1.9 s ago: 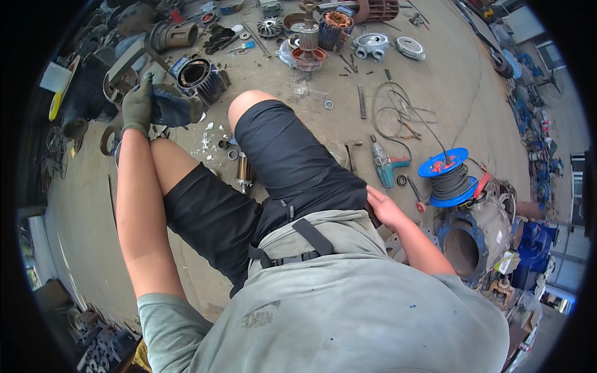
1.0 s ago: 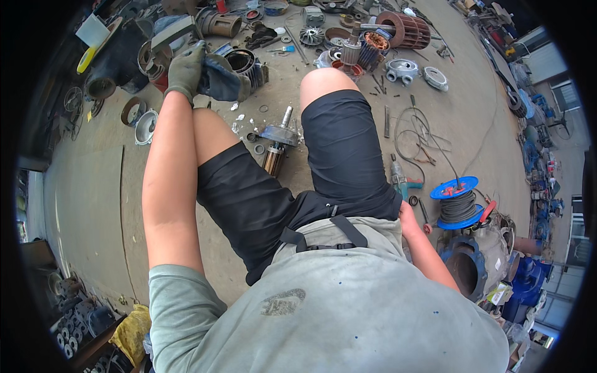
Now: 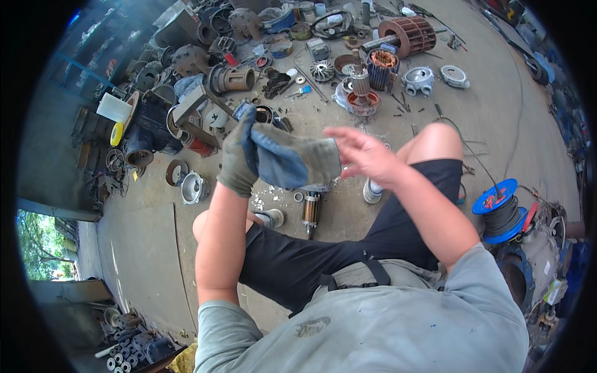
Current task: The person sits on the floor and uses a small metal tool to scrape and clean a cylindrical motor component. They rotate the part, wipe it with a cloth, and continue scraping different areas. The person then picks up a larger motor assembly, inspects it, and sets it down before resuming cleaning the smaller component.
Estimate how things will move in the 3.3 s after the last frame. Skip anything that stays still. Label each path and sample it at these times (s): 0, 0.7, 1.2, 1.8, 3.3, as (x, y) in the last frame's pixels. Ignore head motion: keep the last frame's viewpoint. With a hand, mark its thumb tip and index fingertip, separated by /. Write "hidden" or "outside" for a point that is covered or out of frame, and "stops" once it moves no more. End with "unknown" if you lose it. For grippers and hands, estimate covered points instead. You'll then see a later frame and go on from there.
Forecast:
left hand: (245, 110)/(260, 108) (302, 190)/(295, 194) (318, 196)/(314, 196) (336, 212)/(334, 214) (344, 201)/(336, 210)
right hand: (338, 146)/(327, 137) (321, 167)/(314, 161) (319, 193)/(322, 202) (324, 187)/(323, 174) (316, 136)/(314, 140)

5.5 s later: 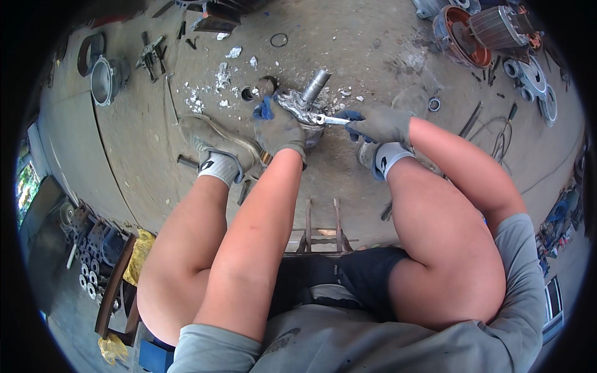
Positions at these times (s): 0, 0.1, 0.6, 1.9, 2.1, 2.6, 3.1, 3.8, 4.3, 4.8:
small silver wrench: (334, 120) (340, 110) (338, 103) (315, 111) (327, 113) (317, 113) (322, 106) (326, 99) (330, 108) hidden
right hand: (351, 127)/(343, 126) (357, 120)/(346, 111) (346, 111)/(343, 110) (336, 126)/(311, 112) (345, 118)/(326, 110) (330, 123)/(329, 130) (308, 119)/(316, 125) (337, 96)/(326, 95) (335, 103)/(336, 98) (296, 91)/(304, 91)

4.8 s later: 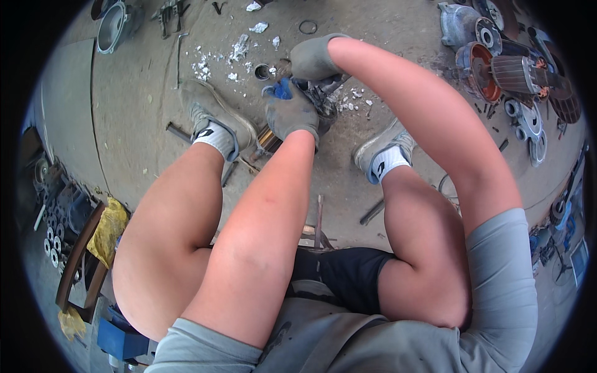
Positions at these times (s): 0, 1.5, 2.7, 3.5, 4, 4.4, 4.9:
small silver wrench: hidden (336, 101) (326, 111) (327, 122) (331, 109) (334, 105) (329, 119)
right hand: (316, 80)/(322, 82) (345, 105)/(345, 109) (355, 131)/(333, 113) (323, 121)/(321, 133) (339, 116)/(342, 119) (346, 106)/(352, 108) (331, 122)/(328, 139)

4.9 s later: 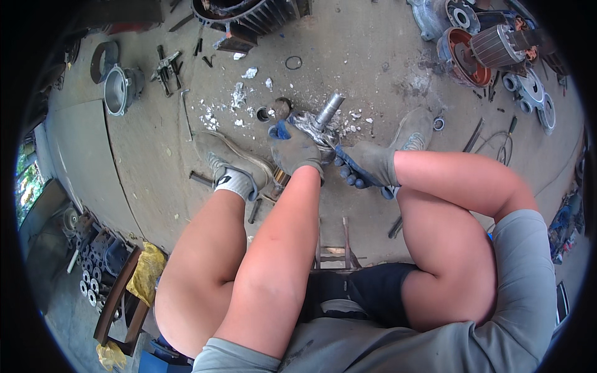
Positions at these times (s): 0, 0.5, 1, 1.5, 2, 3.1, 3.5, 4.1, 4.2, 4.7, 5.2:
small silver wrench: (333, 146) (326, 151) (332, 134) (337, 128) (323, 128) (342, 107) (385, 103) (377, 103) (375, 104) (348, 135) (329, 146)
rusty brown metal cylinder: (282, 107) (282, 107) (282, 107) (282, 107) (282, 107) (282, 107) (282, 110) (202, 86) stops
dark metal sleeve: (264, 114) (264, 114) (264, 114) (264, 114) (264, 114) (264, 114) (264, 114) (264, 114) (264, 113) (216, 76) (216, 76)
left hand: (284, 123)/(276, 136) (283, 121)/(274, 135) (282, 121)/(277, 133) (283, 120)/(274, 133) (284, 119)/(275, 133) (244, 139)/(241, 107) (272, 119)/(285, 96) (246, 112)/(233, 80) (269, 139)/(275, 109) (247, 106)/(246, 87) (304, 164)/(313, 126)
right hand: (336, 148)/(336, 165) (327, 166)/(323, 173) (339, 136)/(347, 136) (343, 140)/(337, 130) (323, 135)/(326, 125) (338, 108)/(346, 122) (370, 109)/(382, 123) (368, 110)/(384, 126) (366, 109)/(380, 126) (349, 136)/(353, 152) (326, 148)/(324, 161)

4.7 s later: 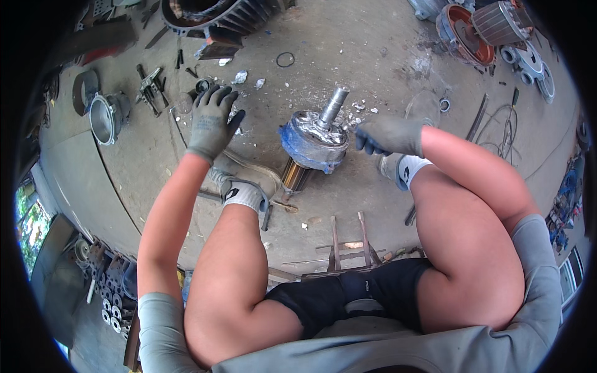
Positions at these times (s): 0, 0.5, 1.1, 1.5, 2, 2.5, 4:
small silver wrench: (355, 130) (337, 145) (343, 124) (344, 144) (338, 133) (451, 113) (402, 66)
left hand: (242, 113)/(238, 94) (313, 167)/(316, 125) (309, 168)/(316, 127) (312, 161)/(318, 126) (320, 147)/(322, 131) (323, 135)/(320, 128) (336, 139)/(325, 127)
right hand: (357, 130)/(363, 147) (334, 147)/(334, 161) (351, 123)/(352, 119) (343, 146)/(347, 161) (350, 131)/(353, 134) (453, 121)/(450, 118) (387, 73)/(382, 76)

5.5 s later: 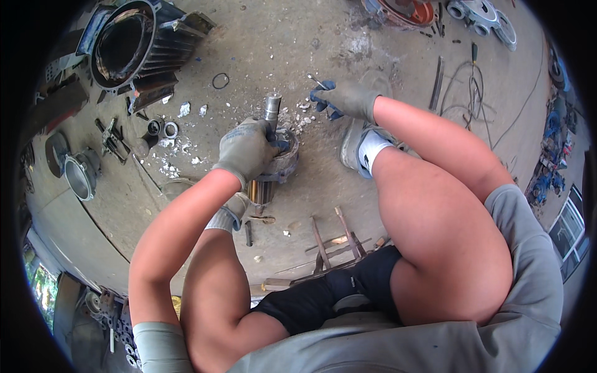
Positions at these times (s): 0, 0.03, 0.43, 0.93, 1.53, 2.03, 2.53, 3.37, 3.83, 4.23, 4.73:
small silver wrench: (318, 82) (318, 82) (316, 111) (322, 127) (316, 100) (314, 93) hidden hidden hidden hidden hidden
left hand: (277, 148)/(271, 137) (277, 147)/(271, 136) (281, 148)/(273, 136) (282, 147)/(272, 136) (287, 148)/(272, 136) (282, 144)/(270, 133) (242, 111)/(237, 119) (196, 151)/(204, 144) (194, 144)/(223, 141) (198, 149)/(223, 142) (221, 158)/(219, 142)
right hand: (312, 94)/(316, 103) (313, 95)/(316, 103) (324, 116)/(324, 115) (329, 124)/(317, 119) (324, 109)/(320, 101) (322, 101)/(317, 94) (296, 133)/(302, 122) (285, 132)/(284, 135) (289, 141)/(287, 134) (287, 141)/(285, 128) (287, 143)/(284, 129)

